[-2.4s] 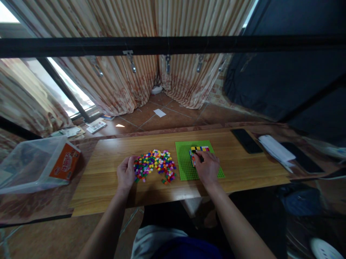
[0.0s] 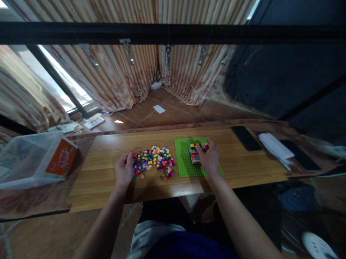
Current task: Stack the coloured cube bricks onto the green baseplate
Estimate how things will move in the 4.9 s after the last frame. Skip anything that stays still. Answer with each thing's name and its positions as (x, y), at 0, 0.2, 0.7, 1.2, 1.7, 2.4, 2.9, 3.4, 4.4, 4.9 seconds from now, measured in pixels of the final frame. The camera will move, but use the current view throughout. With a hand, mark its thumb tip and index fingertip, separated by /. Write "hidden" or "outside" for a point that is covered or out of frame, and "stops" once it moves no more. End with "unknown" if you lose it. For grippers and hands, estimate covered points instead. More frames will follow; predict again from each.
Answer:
small cube brick: hidden hidden hidden (174, 171) (188, 161) (199, 150) (202, 147) hidden hidden hidden
right hand: (198, 145)/(205, 139) (198, 145)/(204, 139) (190, 162)/(187, 159) (177, 173)/(173, 171) (190, 163)/(186, 161) (201, 150)/(199, 150) (204, 148)/(205, 144) (199, 147)/(204, 143) (203, 151)/(205, 144) (202, 151)/(206, 145)

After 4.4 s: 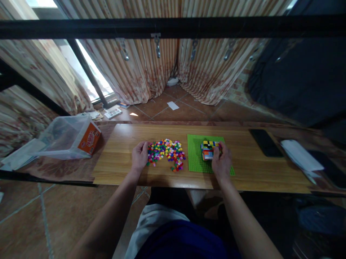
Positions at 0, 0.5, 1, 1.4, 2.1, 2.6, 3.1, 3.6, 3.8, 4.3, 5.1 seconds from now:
right hand: (216, 148)/(219, 142) (215, 149)/(219, 143) (216, 149)/(218, 143) (216, 149)/(218, 143) (216, 150)/(218, 143) (216, 150)/(218, 143) (216, 150)/(218, 143) (214, 151)/(217, 144) (193, 162)/(191, 159) (173, 171)/(172, 169) (183, 168)/(179, 167)

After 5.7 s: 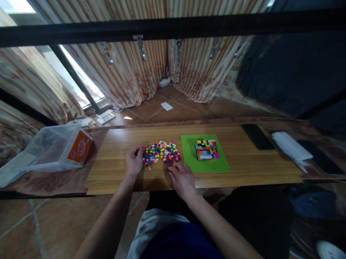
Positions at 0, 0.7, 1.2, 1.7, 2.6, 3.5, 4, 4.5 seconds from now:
dark red cube brick: (180, 164) (184, 160) (203, 148) (204, 146) (205, 145) (205, 144) hidden hidden
right hand: (170, 172)/(168, 172) (185, 160)/(182, 161) (204, 147)/(202, 148) (206, 147)/(204, 146) (208, 146)/(205, 144) (207, 146)/(203, 145) (185, 167)/(181, 165) (175, 172)/(173, 172)

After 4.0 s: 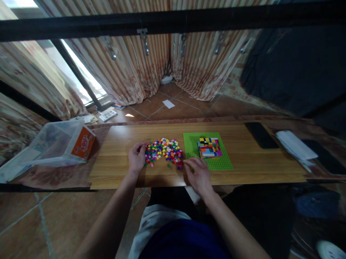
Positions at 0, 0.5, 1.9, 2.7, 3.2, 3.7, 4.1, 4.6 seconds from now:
pink cube brick: hidden hidden (185, 172) (185, 172) (185, 172) (185, 172) (190, 168) (196, 163)
magenta cube brick: hidden (175, 166) (220, 147) (220, 147) (220, 147) hidden hidden hidden
right hand: (187, 164)/(183, 163) (177, 169)/(175, 169) (221, 146)/(219, 146) (220, 145)/(219, 145) (220, 145)/(219, 145) (198, 163)/(194, 162) (184, 174)/(182, 174) (198, 166)/(193, 165)

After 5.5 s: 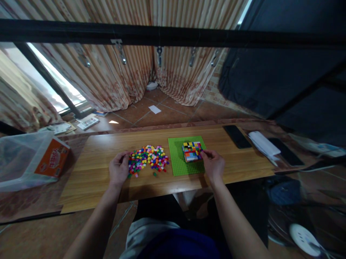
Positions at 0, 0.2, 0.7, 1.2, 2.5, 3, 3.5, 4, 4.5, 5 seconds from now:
right hand: (202, 152)/(202, 152) (202, 151)/(202, 152) (201, 151)/(201, 153) (201, 155)/(201, 154) (193, 159)/(191, 157) (202, 151)/(200, 150) (201, 150)/(201, 150) (200, 150)/(204, 148) (203, 154)/(207, 152) (169, 174)/(166, 174)

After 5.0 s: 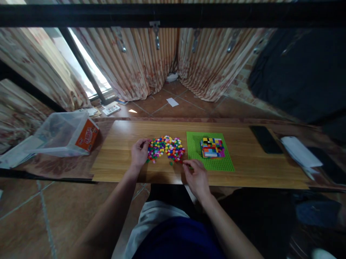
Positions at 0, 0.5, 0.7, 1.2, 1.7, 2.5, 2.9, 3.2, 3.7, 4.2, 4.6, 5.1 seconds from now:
green cube brick: (171, 163) (171, 163) (171, 163) (171, 163) (171, 163) (171, 163) (171, 163) (171, 163) (171, 163) (174, 162) (177, 160) (219, 152)
red cube brick: (176, 162) (177, 161) (182, 160) (214, 155) (221, 148) (220, 149) (220, 149) hidden hidden hidden hidden hidden
right hand: (185, 164)/(182, 164) (181, 162)/(179, 163) (184, 161)/(181, 161) (217, 156)/(213, 154) (224, 149)/(220, 148) (221, 148)/(223, 147) (220, 147)/(221, 147) (227, 153)/(228, 152) (186, 167)/(183, 165) (170, 165)/(168, 165) (179, 163)/(174, 161) (221, 155)/(217, 151)

